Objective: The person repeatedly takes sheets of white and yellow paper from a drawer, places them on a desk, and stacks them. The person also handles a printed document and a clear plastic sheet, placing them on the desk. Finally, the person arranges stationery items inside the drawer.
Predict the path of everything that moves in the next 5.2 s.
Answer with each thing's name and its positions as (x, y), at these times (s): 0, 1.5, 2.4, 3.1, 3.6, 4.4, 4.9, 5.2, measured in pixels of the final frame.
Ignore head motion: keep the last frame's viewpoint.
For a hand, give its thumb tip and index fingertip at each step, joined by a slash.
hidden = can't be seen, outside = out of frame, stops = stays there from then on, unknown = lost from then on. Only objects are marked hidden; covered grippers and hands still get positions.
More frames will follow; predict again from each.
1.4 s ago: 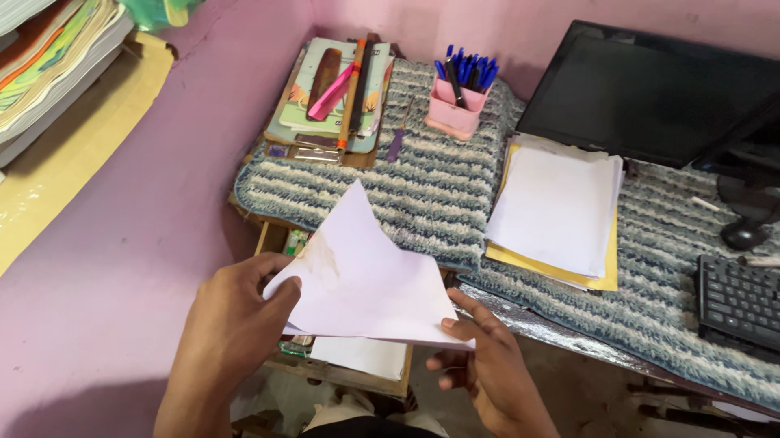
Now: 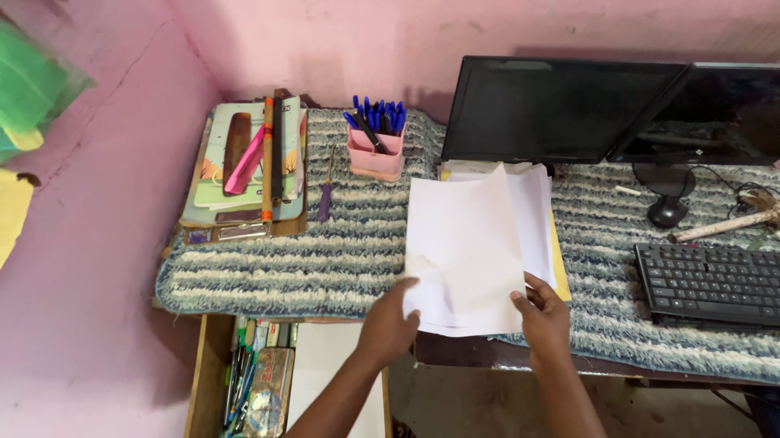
stained white paper sheets: (463, 255) (497, 222) (505, 206) stops
stack of plain white paper: (327, 363) (327, 363) (327, 363) (327, 363) (330, 347) (335, 357) (341, 357) (343, 357)
left hand: (417, 310)/(412, 274) (439, 295)/(443, 260) (438, 313)/(435, 276) (349, 344)/(328, 315) (311, 362)/(293, 341) (321, 337)/(303, 316) (314, 353)/(306, 355) (313, 384)/(310, 382)
right hand: (512, 294)/(521, 275) (529, 252)/(546, 235) (451, 312)/(459, 294) (360, 343)/(365, 330) (335, 355)/(353, 335) (340, 345)/(363, 333) (346, 354)/(368, 344) (347, 360)/(370, 348)

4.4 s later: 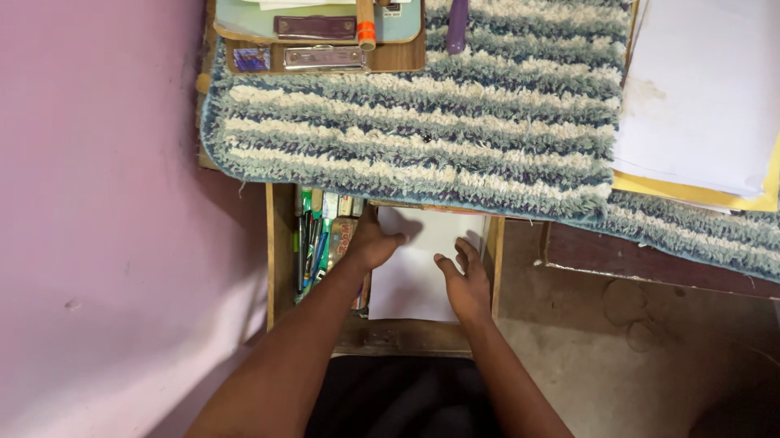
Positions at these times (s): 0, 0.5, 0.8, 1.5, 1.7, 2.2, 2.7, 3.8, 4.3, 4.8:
stack of plain white paper: (420, 262) (427, 262) (428, 262) (418, 253) (405, 258) (418, 301) (445, 343) outside outside (600, 247)
left hand: (405, 238)/(376, 204) (398, 257)/(382, 254) (395, 291)/(387, 282) (371, 285)/(374, 281) (358, 303)/(359, 297) (382, 349)/(368, 334) (411, 403)/(388, 360) outside outside/(676, 435) (516, 309)/(471, 248)
right hand: (438, 259)/(460, 240) (443, 267)/(463, 252) (446, 276)/(467, 259) (449, 289)/(474, 272) (450, 293)/(471, 274) (477, 326)/(477, 303) (508, 346)/(500, 326) outside outside/(778, 395) (676, 301)/(659, 280)

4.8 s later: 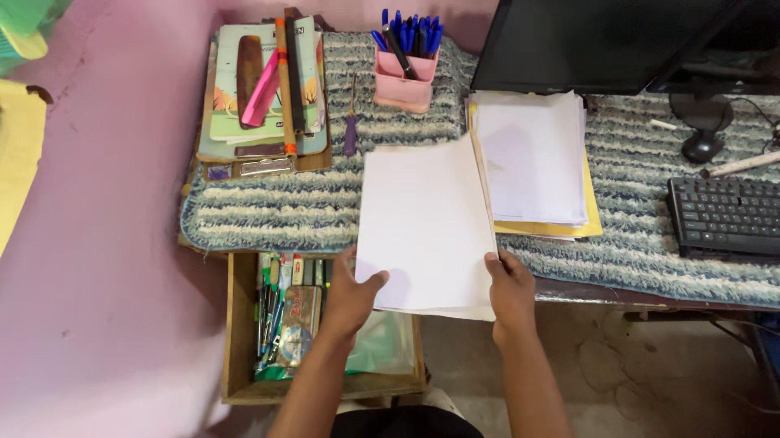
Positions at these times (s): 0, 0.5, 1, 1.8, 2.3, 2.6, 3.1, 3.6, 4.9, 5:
stack of plain white paper: (424, 229) (431, 229) (436, 222) (497, 176) (524, 168) (523, 167) (522, 160) (525, 152) stops
clear plastic sheet: (383, 343) (383, 343) (383, 343) (383, 343) (383, 343) (383, 343) (383, 343) (383, 343) (369, 306) (368, 310)
left hand: (384, 275)/(358, 247) (382, 266)/(374, 257) (391, 258)/(393, 251) (471, 216)/(444, 188) (488, 208)/(477, 178) (490, 213)/(482, 188) (493, 221)/(485, 196) (486, 220)/(479, 202) (336, 316)/(325, 296) (337, 318)/(324, 297)
right hand: (486, 259)/(483, 253) (472, 266)/(469, 268) (479, 257)/(479, 257) (546, 207)/(546, 206) (566, 201)/(563, 201) (567, 196)/(570, 191) (558, 185)/(586, 171) (502, 200)/(515, 184) (375, 309)/(394, 296) (374, 314)/(397, 305)

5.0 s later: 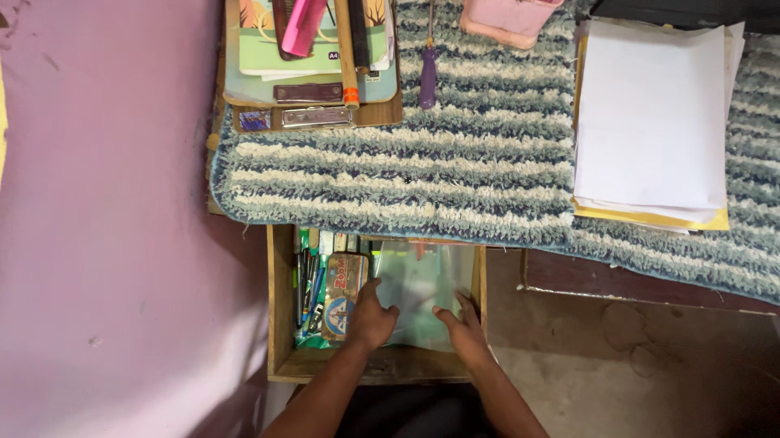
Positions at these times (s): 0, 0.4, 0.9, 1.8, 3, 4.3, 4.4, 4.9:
clear plastic sheet: (422, 292) (416, 291) (427, 295) (406, 301) (512, 423) (699, 307) (654, 290) (606, 253)
left hand: (394, 308)/(376, 278) (394, 299)/(373, 273) (400, 311)/(392, 296) (372, 323)/(372, 309) outside/(402, 383) (568, 376)/(526, 245) (536, 350)/(493, 247) (498, 320)/(491, 267)
right hand: (438, 310)/(458, 293) (440, 324)/(459, 311) (439, 325)/(459, 309) (446, 336)/(460, 320) (594, 396)/(571, 385) (737, 358)/(729, 329) (696, 342)/(695, 314) (654, 310)/(661, 287)

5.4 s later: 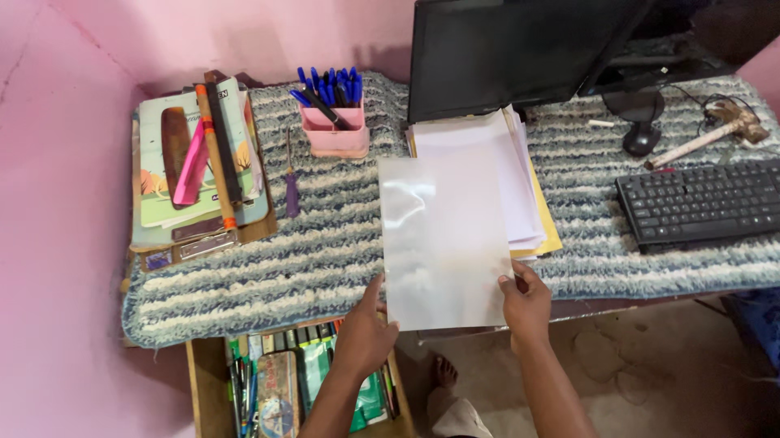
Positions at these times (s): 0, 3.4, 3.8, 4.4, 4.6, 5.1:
clear plastic sheet: (445, 240) (484, 178) (484, 178) (484, 178) (484, 178) (476, 183)
left hand: (396, 325)/(378, 273) (454, 263)/(430, 235) (457, 263)/(432, 234) (453, 264)/(429, 233) (444, 267)/(424, 236) (427, 261)/(422, 250)

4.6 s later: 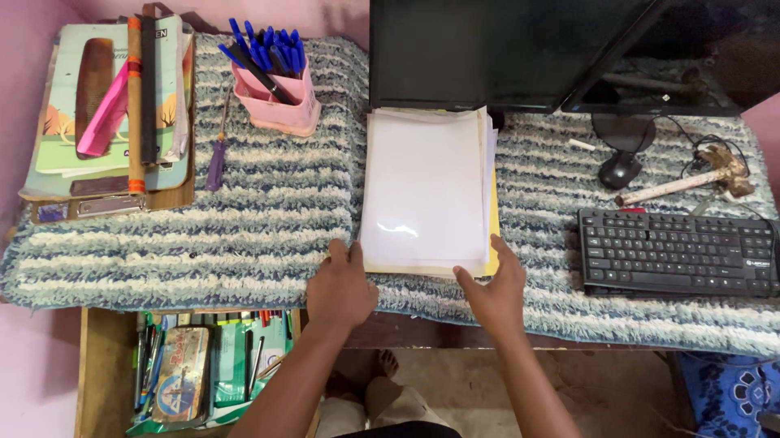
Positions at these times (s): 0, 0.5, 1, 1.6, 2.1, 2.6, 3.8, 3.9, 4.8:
printed metal pencil tin: (183, 374) (183, 374) (183, 374) (183, 374) (183, 374) (183, 374) (192, 366) (195, 365) (203, 365)
left hand: (366, 285)/(351, 246) (353, 274)/(350, 261) (354, 275)/(352, 258) (372, 293)/(359, 260) (317, 343)/(315, 309) (229, 401)/(222, 366) (171, 409)/(152, 390) (172, 405)/(146, 386) (195, 396)/(154, 373)
right hand: (459, 268)/(495, 236) (464, 273)/(493, 252) (472, 272)/(493, 259) (449, 291)/(484, 280) (348, 347)/(374, 323) (277, 377)/(292, 350) (225, 400)/(241, 378) (224, 399)/(237, 375) (230, 398)/(258, 365)

